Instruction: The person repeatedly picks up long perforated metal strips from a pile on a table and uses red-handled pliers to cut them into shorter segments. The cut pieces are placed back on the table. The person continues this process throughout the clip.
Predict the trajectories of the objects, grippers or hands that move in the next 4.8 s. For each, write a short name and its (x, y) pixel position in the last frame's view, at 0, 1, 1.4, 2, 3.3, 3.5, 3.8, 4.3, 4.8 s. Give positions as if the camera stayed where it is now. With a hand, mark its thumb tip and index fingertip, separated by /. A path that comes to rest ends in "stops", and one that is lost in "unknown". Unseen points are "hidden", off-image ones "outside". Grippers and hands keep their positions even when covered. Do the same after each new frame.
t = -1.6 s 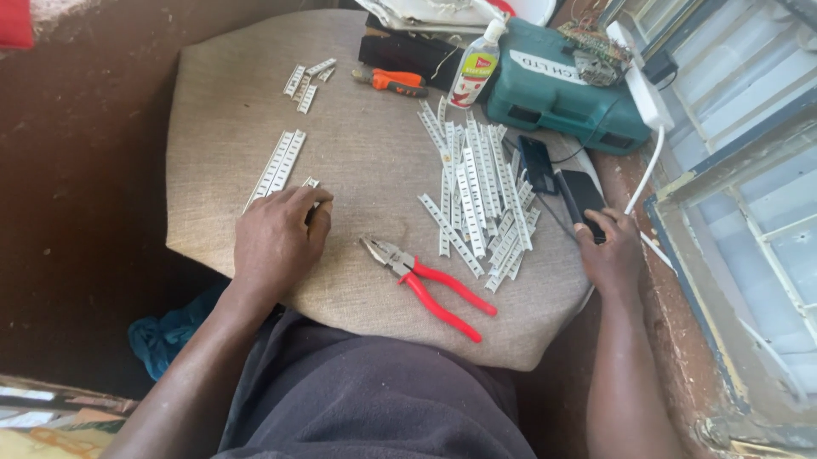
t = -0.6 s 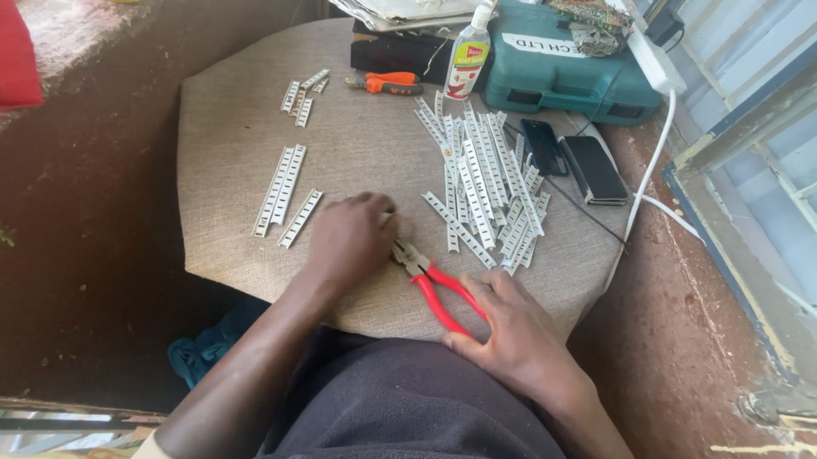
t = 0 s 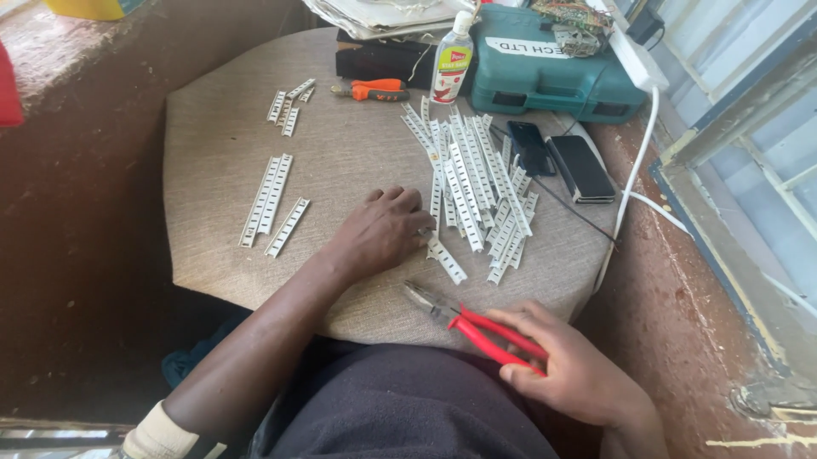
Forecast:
red-handled pliers: (467, 323) (518, 275) (500, 288) (491, 272) (558, 220) (562, 216) (561, 217) (568, 235) (566, 237)
long perforated metal strip: (437, 250) (381, 235) (381, 238) (388, 242) (430, 242) (431, 243) (434, 243) (438, 255) (437, 251)
left hand: (431, 234)/(430, 227) (356, 246)/(380, 231) (375, 261)/(383, 232) (374, 270)/(391, 262) (433, 258)/(423, 260) (434, 259)/(425, 260) (434, 259)/(425, 258) (438, 266)/(435, 253) (435, 263)/(427, 254)
right hand: (499, 366)/(477, 311) (554, 339)/(524, 326) (525, 341)/(505, 308) (526, 279)/(527, 236) (604, 224)/(669, 117) (603, 229)/(694, 112) (599, 235)/(700, 112) (664, 215)/(682, 170) (650, 233)/(683, 163)

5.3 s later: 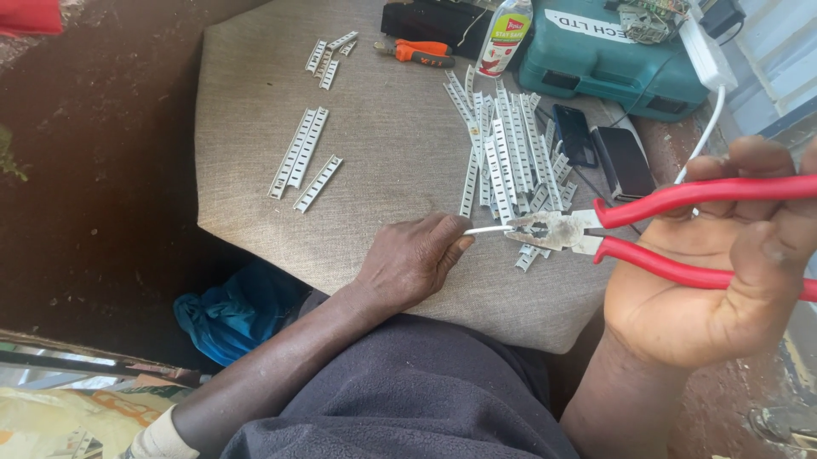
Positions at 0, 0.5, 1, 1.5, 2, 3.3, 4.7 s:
red-handled pliers: (628, 231) (624, 227) (627, 243) (619, 250) (621, 253) (624, 277) (633, 276)
long perforated metal strip: (468, 232) (465, 229) (470, 238) (462, 245) (462, 246) (457, 254) (454, 246)
left hand: (468, 241)/(462, 230) (465, 240)/(460, 228) (472, 247)/(467, 235) (478, 254)/(449, 249) (477, 256)/(445, 253) (467, 265)/(446, 251) (464, 256)/(439, 247)
right hand: (774, 235)/(812, 161) (748, 248)/(809, 169) (767, 251)/(809, 180) outside/(762, 163) outside/(761, 194) outside outside/(804, 233)

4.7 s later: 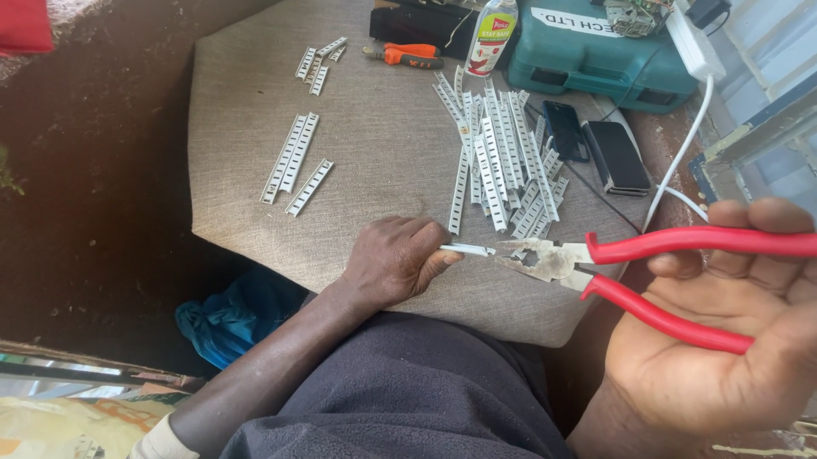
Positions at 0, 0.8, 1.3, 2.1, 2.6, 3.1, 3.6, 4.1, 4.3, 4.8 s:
red-handled pliers: (623, 272) (605, 277) (603, 286) (604, 274) (597, 283) (613, 290) (606, 295) (609, 280) (606, 281) (601, 283)
right hand: outside/(794, 222) (808, 325)/(757, 252) (806, 369)/(775, 255) (800, 297)/(759, 256) (808, 358)/(775, 240) outside/(806, 264) (806, 394)/(792, 273) (798, 306)/(792, 230) (812, 315)/(788, 233) (803, 337)/(775, 268)

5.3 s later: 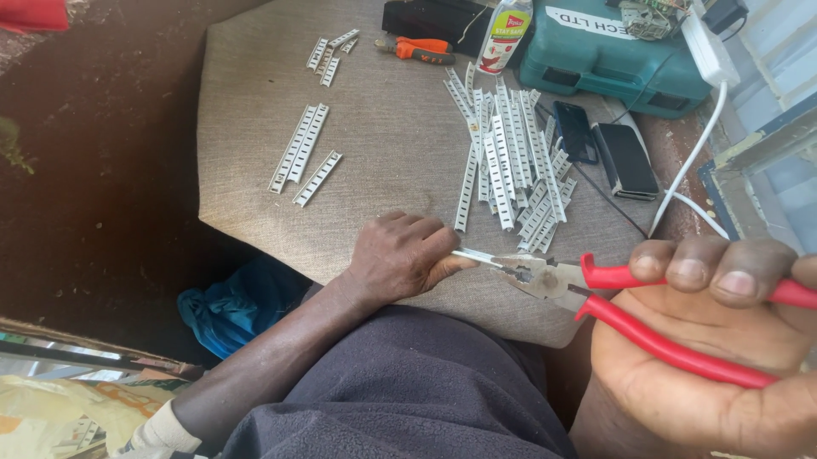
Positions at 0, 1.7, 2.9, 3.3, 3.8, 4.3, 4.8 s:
red-handled pliers: (618, 296) hidden (585, 284) (577, 282) (603, 257) (622, 242) (619, 245)
long perforated metal strip: (457, 252) (404, 199) (413, 209) (428, 224) (461, 239) (467, 251) (467, 254)
left hand: (474, 266)/(437, 252) (406, 185)/(433, 174) (415, 225)/(424, 224) (436, 218)/(433, 220) (462, 248)/(453, 242) (475, 260)/(467, 248) (473, 262)/(463, 255)

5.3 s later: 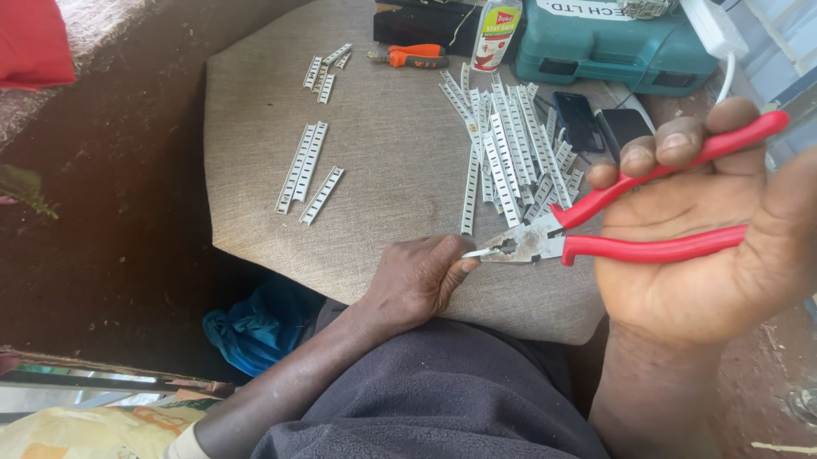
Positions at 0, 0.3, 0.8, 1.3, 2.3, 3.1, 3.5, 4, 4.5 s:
left hand: (473, 266)/(470, 255) (471, 266)/(471, 259) (471, 264)/(463, 267) (470, 271)/(462, 270) (474, 261)/(462, 271) (472, 261)/(460, 269) (479, 262)/(461, 266) (477, 265)/(461, 270) (482, 266)/(466, 266)
right hand: (809, 168)/(720, 116) (790, 183)/(739, 122) (780, 187)/(737, 138) (813, 198)/(758, 61) outside/(810, 99) outside (788, 183)/(801, 56) (769, 177)/(776, 52) (779, 168)/(775, 51)

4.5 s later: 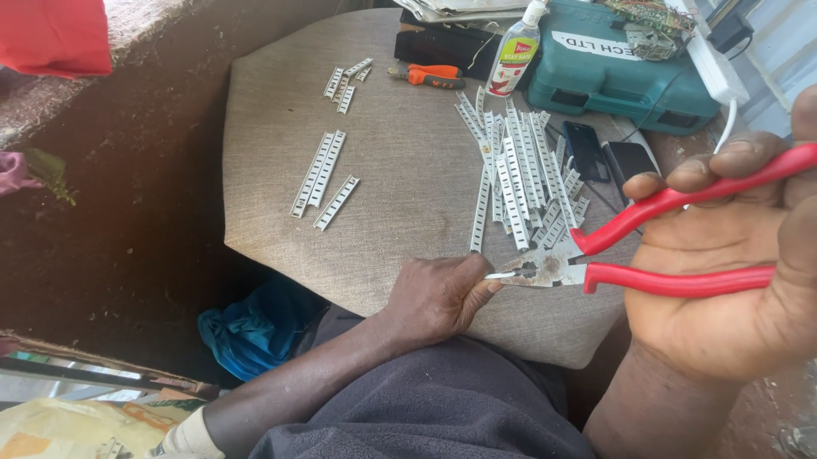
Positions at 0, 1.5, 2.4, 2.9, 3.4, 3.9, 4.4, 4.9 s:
red-handled pliers: (623, 252) (695, 283) (609, 306) (606, 308) (611, 309) (607, 308) stops
long perforated metal strip: (490, 277) (428, 229) (409, 226) (418, 223) (396, 206) (396, 198) (388, 182) (388, 182)
long perforated metal strip: (481, 209) (481, 209) (481, 209) (481, 209) (481, 209) (481, 209) (481, 209) (466, 240)
long perforated metal strip: (311, 175) (311, 175) (311, 175) (311, 175) (311, 175) (363, 175) (350, 162) (350, 162)
long perforated metal strip: (327, 170) (327, 170) (327, 170) (327, 170) (327, 170) (373, 171) (369, 162) (369, 162)
left hand: (496, 285)/(479, 283) (434, 241)/(434, 251) (412, 197)/(427, 179) (427, 222)/(433, 204) (373, 170)/(361, 132) (398, 218)/(398, 192) (452, 208)/(460, 191) (467, 266)/(481, 270)
right hand: (810, 214)/(800, 104) (798, 259)/(773, 225) (674, 286)/(686, 240) (666, 297)/(685, 254) (669, 298)/(694, 261) (665, 300)/(691, 263) (662, 298)/(691, 261) (659, 293)/(690, 257)

